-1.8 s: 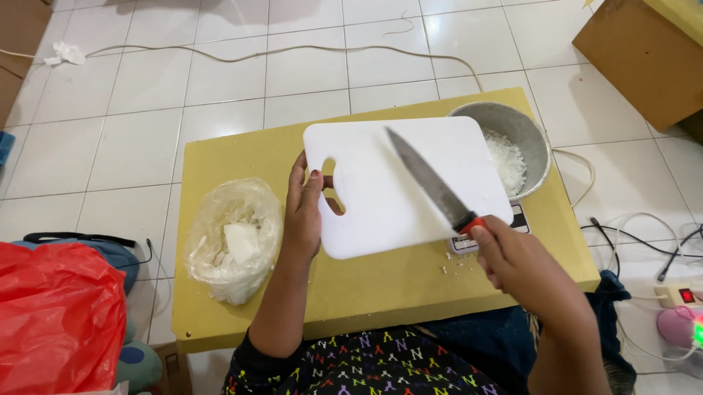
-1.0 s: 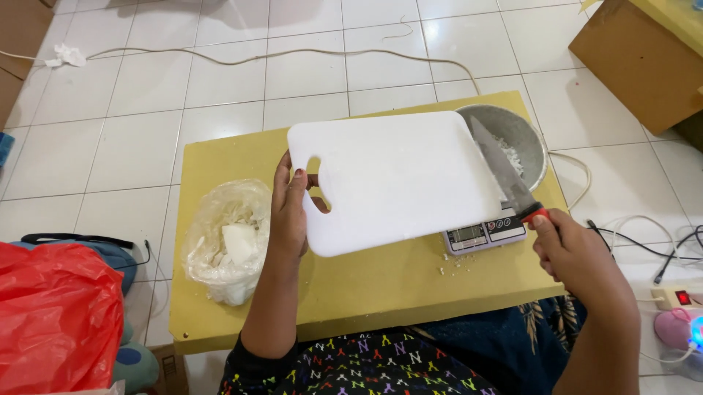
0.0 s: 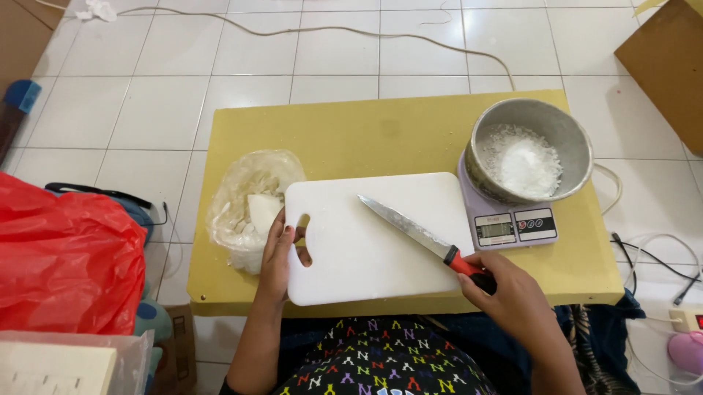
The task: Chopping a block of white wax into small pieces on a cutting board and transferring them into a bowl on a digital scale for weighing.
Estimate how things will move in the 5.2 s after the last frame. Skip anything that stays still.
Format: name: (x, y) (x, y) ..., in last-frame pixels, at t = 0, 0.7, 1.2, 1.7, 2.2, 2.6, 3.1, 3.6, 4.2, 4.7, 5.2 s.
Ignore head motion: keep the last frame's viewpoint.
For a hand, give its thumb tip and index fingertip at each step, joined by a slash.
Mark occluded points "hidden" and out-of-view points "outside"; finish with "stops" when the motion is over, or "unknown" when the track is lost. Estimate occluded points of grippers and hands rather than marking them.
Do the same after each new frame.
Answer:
white plastic cutting board: (378, 237) (392, 232) stops
red-handled kitchen knife: (428, 241) (412, 235) (406, 233) (404, 229) (399, 226) stops
clear plastic bag of wax: (253, 206) (253, 206) (253, 206) (279, 202) (289, 188) (294, 186) (307, 151) (348, 150) (351, 152) (351, 153) (344, 147)
large white wax block: (264, 212) (264, 212) (264, 212) (275, 211) hidden hidden hidden (351, 158) stops
left hand: (291, 228)/(290, 207) (322, 224)/(306, 200) (324, 233)/(325, 205) (244, 198)/(238, 181) (265, 150)/(282, 149) (282, 206)/(245, 188) (263, 154)/(244, 124) (311, 159)/(324, 150) (302, 172)/(294, 130) (322, 168)/(293, 132) (306, 163)/(268, 132)
right hand: (464, 281)/(468, 266) (439, 268)/(446, 255) (435, 264)/(444, 250) (434, 259)/(444, 244) (430, 260)/(447, 243) (305, 195)/(327, 148) (349, 141)/(339, 134) (371, 148)/(392, 118) (363, 175)/(364, 139) (369, 180)/(358, 150) (331, 164)/(341, 155)

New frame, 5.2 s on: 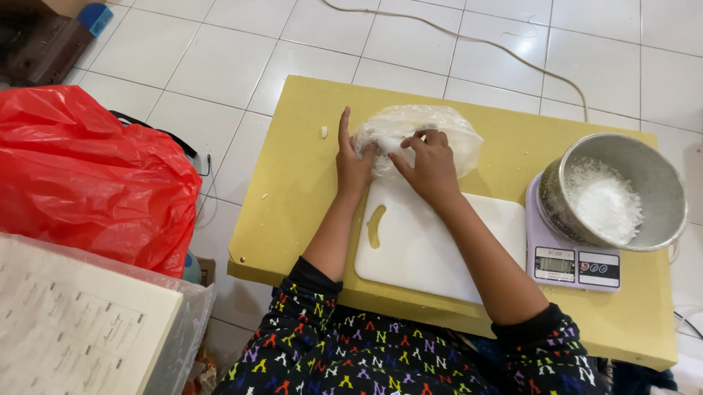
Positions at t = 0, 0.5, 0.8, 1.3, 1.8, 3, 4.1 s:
small translucent wax chunk: (391, 144) (397, 144) (419, 185) (429, 235) (435, 237) hidden (455, 247)
left hand: (372, 148)/(343, 108) (378, 150)/(355, 110) (374, 153)/(355, 113) (400, 180)/(419, 165) (436, 250)/(437, 224) (451, 209)/(456, 170) (457, 201)/(450, 169)
right hand: (394, 155)/(405, 147) (390, 153)/(404, 133) (411, 196)/(424, 168) (446, 248)/(453, 222) (485, 284)/(503, 263) (479, 269)/(484, 265) (478, 254)/(489, 255)

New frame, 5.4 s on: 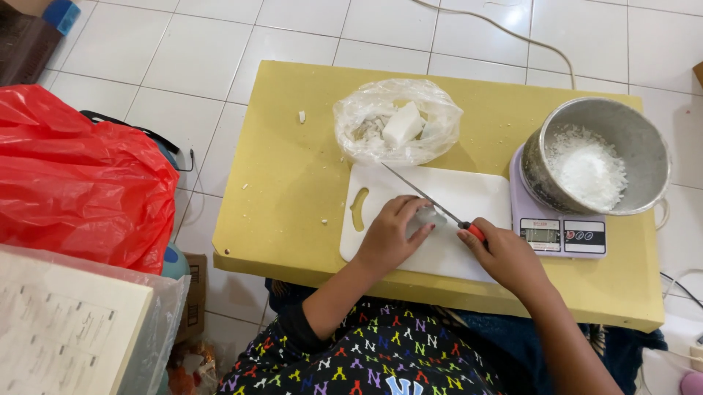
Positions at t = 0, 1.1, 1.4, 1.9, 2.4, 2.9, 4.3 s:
red-handled kitchen knife: (440, 208) (435, 212) (435, 213) (436, 213) (436, 211) (435, 213) (433, 238)
left hand: (432, 225)/(429, 203) (457, 176)/(457, 149) (455, 185)/(447, 159) (447, 182)/(443, 154) (443, 181)/(441, 153) (446, 183)/(442, 155) (452, 202)/(443, 162)
right hand: (460, 233)/(472, 243) (463, 219)/(468, 235) (459, 220)/(466, 235) (457, 216)/(465, 234) (455, 213)/(463, 233) (452, 213)/(461, 234) (454, 241)/(459, 255)

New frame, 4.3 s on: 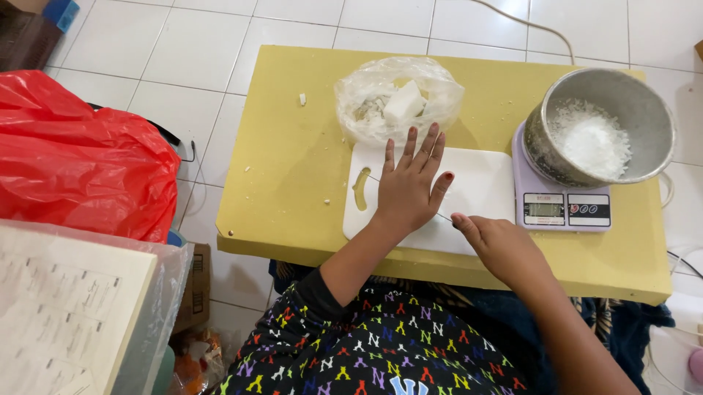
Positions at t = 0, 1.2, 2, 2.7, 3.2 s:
red-handled kitchen knife: (435, 213) (427, 205) (430, 199) (440, 193) (433, 198)
left hand: (453, 175)/(443, 137) (450, 169)/(440, 132) (430, 178)/(432, 135) (439, 214)/(427, 199) (450, 174)/(446, 142)
right hand: (457, 213)/(462, 231) (447, 203)/(452, 229) (449, 197)/(455, 235) (467, 197)/(470, 237) (453, 197)/(460, 220)

